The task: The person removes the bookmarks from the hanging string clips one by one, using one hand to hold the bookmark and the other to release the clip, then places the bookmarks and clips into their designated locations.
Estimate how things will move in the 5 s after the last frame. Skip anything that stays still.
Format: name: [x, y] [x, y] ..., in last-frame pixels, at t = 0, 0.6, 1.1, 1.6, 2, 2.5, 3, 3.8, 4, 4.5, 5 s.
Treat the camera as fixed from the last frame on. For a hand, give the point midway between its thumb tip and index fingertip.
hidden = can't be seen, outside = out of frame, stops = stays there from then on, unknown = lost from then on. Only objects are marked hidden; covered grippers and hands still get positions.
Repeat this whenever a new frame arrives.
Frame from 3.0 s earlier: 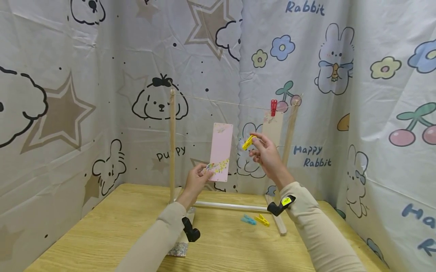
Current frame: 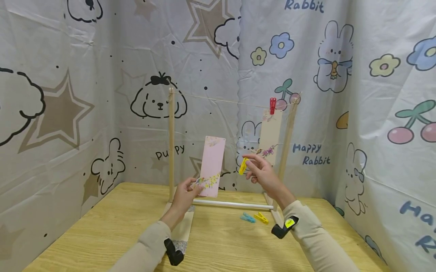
pink floral bookmark: [212, 166] [210, 170] [210, 179] [205, 180] [201, 183] [197, 188] [194, 191] [187, 205] [187, 207] [185, 219] [182, 223]
yellow clothespin: [243, 166] [244, 172] [247, 179] [244, 182] [241, 189] [241, 194] [241, 201] [242, 211] stops
left hand: [203, 183] [201, 187] [200, 195] [196, 196] [193, 200] [188, 204] [185, 205] [176, 215] [176, 217] [176, 225] [172, 228]
right hand: [243, 158] [244, 164] [247, 171] [244, 174] [241, 180] [240, 185] [239, 192] [238, 199] [238, 200] [236, 204] [237, 205]

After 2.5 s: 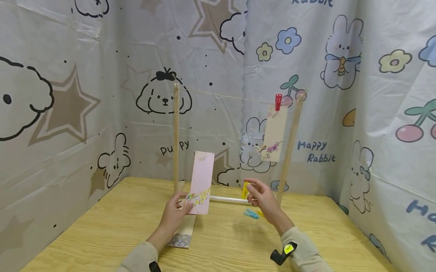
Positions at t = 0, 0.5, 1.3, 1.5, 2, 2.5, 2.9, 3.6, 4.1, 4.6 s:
pink floral bookmark: [202, 183] [198, 186] [191, 200] [191, 202] [189, 213] [186, 218] [185, 220] stops
yellow clothespin: [245, 190] [245, 197] [245, 207] [245, 207] [243, 208] [243, 209] [243, 210] [243, 215] stops
left hand: [193, 198] [190, 200] [181, 210] [180, 211] [181, 219] [177, 221] [177, 222] [176, 224] stops
right hand: [244, 181] [243, 188] [242, 195] [242, 196] [240, 200] [240, 200] [240, 201] [238, 207] [239, 210] [240, 214]

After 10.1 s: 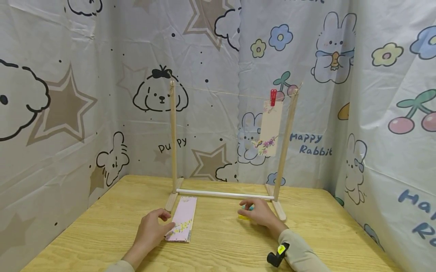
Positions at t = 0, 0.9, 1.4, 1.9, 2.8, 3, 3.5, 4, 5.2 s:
left hand: [174, 219] [177, 218] [183, 215] [190, 211] [201, 196] [203, 194] [209, 186] [216, 178] [225, 165]
right hand: [238, 206] [239, 198] [238, 197] [240, 196] [255, 179] [258, 176] [268, 167] [279, 151] [278, 137]

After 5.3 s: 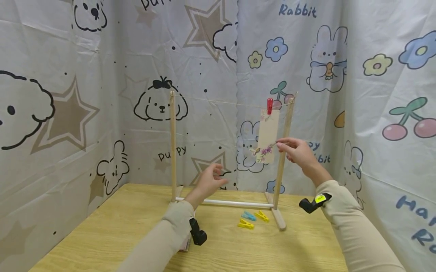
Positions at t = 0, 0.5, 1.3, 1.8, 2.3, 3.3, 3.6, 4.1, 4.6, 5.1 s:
left hand: [226, 173] [230, 164] [241, 159] [248, 154] [254, 154] stops
right hand: [275, 143] [273, 138] [270, 126] [273, 121] [272, 117] [271, 110] [273, 98] [266, 100] [267, 104] [270, 103]

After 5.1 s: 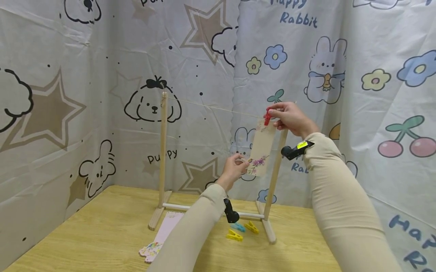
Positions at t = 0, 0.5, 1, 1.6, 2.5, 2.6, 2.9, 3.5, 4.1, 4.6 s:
cream floral bookmark: [262, 147] [262, 146] [260, 146] [261, 145] [258, 144] [257, 144] [257, 145] [254, 145] [249, 148] [246, 148]
red clothespin: [268, 117] [267, 116] [267, 115] [270, 111] [272, 112] [272, 113] [270, 114] [265, 117] [263, 124] [261, 127]
left hand: [247, 161] [247, 160] [247, 160] [247, 159] [244, 159] [243, 159] [243, 160] [242, 161] [236, 164] [233, 164]
right hand: [266, 111] [267, 110] [270, 109] [274, 106] [276, 107] [275, 107] [273, 109] [268, 111] [265, 116] [263, 120]

